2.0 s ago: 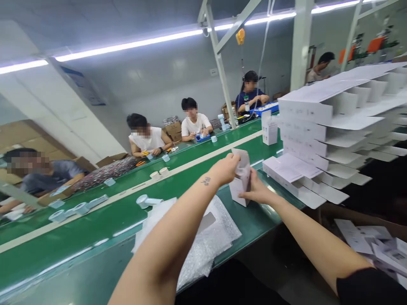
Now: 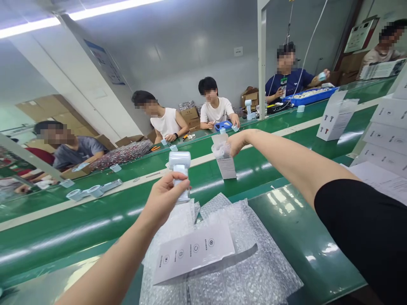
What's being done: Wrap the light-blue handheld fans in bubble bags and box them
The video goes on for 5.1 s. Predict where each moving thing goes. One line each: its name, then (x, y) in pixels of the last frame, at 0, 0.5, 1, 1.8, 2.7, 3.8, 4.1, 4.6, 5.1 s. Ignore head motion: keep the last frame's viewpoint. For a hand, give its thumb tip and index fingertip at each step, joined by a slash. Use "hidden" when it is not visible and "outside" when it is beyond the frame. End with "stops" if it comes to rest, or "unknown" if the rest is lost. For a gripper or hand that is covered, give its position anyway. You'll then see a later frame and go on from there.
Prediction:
white product box: (225, 159) (230, 158) (234, 153) (279, 139) stops
light-blue handheld fan: (180, 171) (216, 137) (208, 129) (390, 223) outside outside outside (355, 243) (329, 193)
bubble wrap bag: hidden hidden hidden (267, 244) (301, 219) (327, 229) (323, 217) (288, 212) (288, 180)
left hand: (192, 180)/(187, 179) (222, 150)/(219, 152) (221, 141)/(217, 138) (286, 300)/(280, 296) (311, 242)/(310, 241) (332, 271)/(334, 263) (358, 294)/(366, 285) (321, 232)/(314, 219) (270, 168)/(263, 160)
right hand: (229, 159)/(229, 153) (232, 153)/(234, 148) (240, 150)/(236, 144) (341, 197)/(317, 190) (364, 300)/(327, 249) (382, 292)/(353, 251) (387, 277)/(374, 255) (309, 210)/(313, 214) (293, 158)/(292, 156)

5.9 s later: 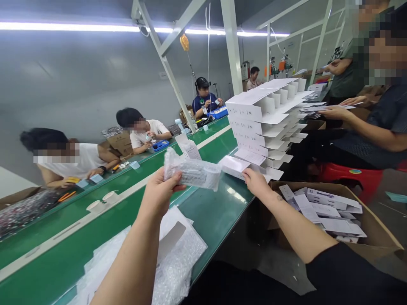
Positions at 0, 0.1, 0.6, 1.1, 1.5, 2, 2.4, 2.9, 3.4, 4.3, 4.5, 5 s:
white product box: (235, 167) (215, 179) (194, 199) (190, 189) (155, 172) (162, 162) (167, 155) stops
light-blue handheld fan: (193, 174) (172, 167) (176, 179) (190, 184) hidden hidden hidden hidden hidden hidden hidden hidden
light-blue handheld fan: hidden hidden outside outside outside outside outside (82, 220) (218, 216) (217, 230) (212, 223) (214, 218)
bubble wrap bag: (193, 174) (170, 164) (176, 179) (189, 182) hidden hidden hidden hidden hidden hidden hidden hidden
bubble wrap bag: hidden hidden hidden hidden hidden hidden hidden hidden (184, 250) (185, 195) (194, 190) (188, 205)
left hand: (184, 172)/(179, 168) (165, 170)/(158, 163) (162, 179)/(168, 173) (195, 195)/(194, 186) outside outside outside (101, 244)/(107, 231) (186, 271)/(186, 270) (198, 227)/(205, 222) (191, 219)/(194, 212) (205, 211)/(208, 207)
right hand: (242, 175)/(238, 176) (231, 174)/(228, 177) (200, 194)/(195, 190) (200, 201)/(193, 176) (167, 181)/(162, 168) unknown

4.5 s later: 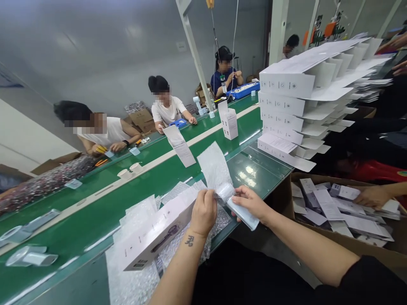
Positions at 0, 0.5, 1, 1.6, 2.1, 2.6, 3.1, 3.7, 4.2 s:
white product box: hidden hidden hidden hidden (281, 149) (234, 177) (231, 182) (217, 176) (135, 162)
light-blue handheld fan: (238, 206) (237, 200) (212, 146) (217, 147) (220, 160) (203, 141) (228, 161) (215, 166) hidden
bubble wrap bag: (216, 170) (208, 184) (211, 150) (218, 151) (217, 162) (202, 142) (224, 161) (218, 166) hidden
left hand: (211, 197)/(215, 191) (226, 192)/(229, 188) (205, 153)/(204, 155) (216, 150)/(209, 143) (210, 152)/(205, 155) (188, 143)/(178, 139) (211, 150)/(222, 156) (213, 169)/(211, 162) (86, 230)/(82, 236)
right hand: (231, 197)/(233, 193) (229, 187)/(232, 185) unknown

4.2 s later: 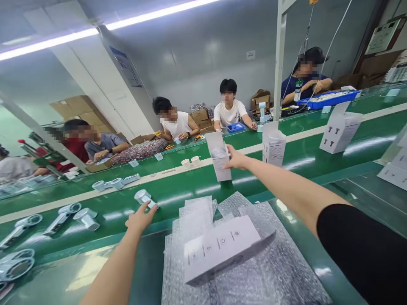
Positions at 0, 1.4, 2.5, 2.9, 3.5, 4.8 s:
white product box: (219, 158) (251, 149) stops
light-blue handheld fan: (146, 199) outside outside outside outside (378, 188)
bubble wrap bag: hidden (294, 252) (333, 229) (383, 232) (365, 234) (359, 190)
left hand: (159, 202)/(154, 205) (299, 273)/(297, 270) (319, 248)/(315, 252) (368, 279)/(370, 279) (345, 271)/(354, 275) (406, 211)/(355, 175)
right hand: (224, 169)/(222, 148) outside/(392, 299) outside/(360, 288) outside/(367, 269) outside/(375, 264) (348, 146)/(339, 149)

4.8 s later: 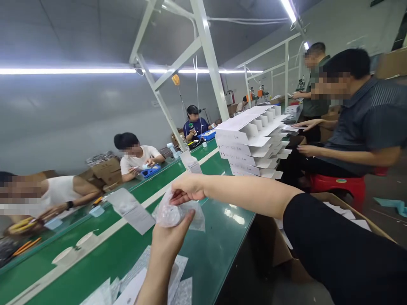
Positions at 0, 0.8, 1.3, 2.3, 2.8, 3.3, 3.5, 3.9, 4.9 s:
white product box: hidden (206, 208) (195, 251) (71, 270) stops
light-blue handheld fan: (173, 212) (95, 228) (169, 221) hidden hidden hidden hidden hidden hidden
light-blue handheld fan: outside outside outside outside outside outside (124, 254) (229, 211) (217, 270)
bubble wrap bag: (178, 213) (89, 233) (169, 221) hidden hidden hidden hidden hidden hidden
bubble wrap bag: hidden hidden hidden hidden hidden hidden hidden (160, 269) (187, 247)
left hand: (193, 214)/(180, 202) (72, 232)/(67, 227) (165, 232)/(168, 215) (53, 276)/(56, 277) outside outside (132, 256)/(141, 257) (186, 283)/(189, 283) (190, 253)/(189, 250)
right hand: (165, 191)/(164, 194) (213, 199)/(208, 200) (201, 245)/(189, 229) (200, 245)/(200, 238) unknown

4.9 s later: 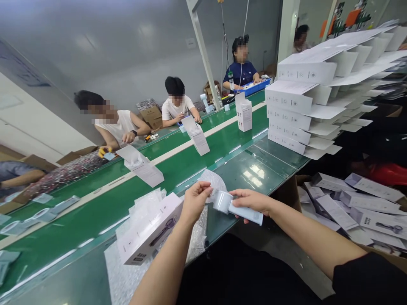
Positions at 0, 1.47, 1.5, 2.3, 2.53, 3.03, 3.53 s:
white product box: hidden hidden hidden (277, 104) (240, 151) (229, 192) (218, 197)
light-blue handheld fan: (237, 208) (225, 166) (226, 163) (221, 161) (165, 122) (171, 139) (219, 172)
bubble wrap bag: (212, 184) (224, 171) (225, 169) (209, 163) (164, 140) (172, 146) (203, 171)
left hand: (214, 189)/(214, 187) (215, 164)/(216, 161) (213, 160)/(213, 157) (196, 154)/(191, 157) (150, 138)/(140, 141) (152, 152)/(144, 146) (175, 163)/(181, 160)
right hand: (231, 203)/(226, 197) (231, 157)/(229, 157) (230, 151)/(229, 151) (305, 106)/(299, 102) (268, 138)/(257, 140) (236, 193)/(230, 174) (231, 193)/(225, 179)

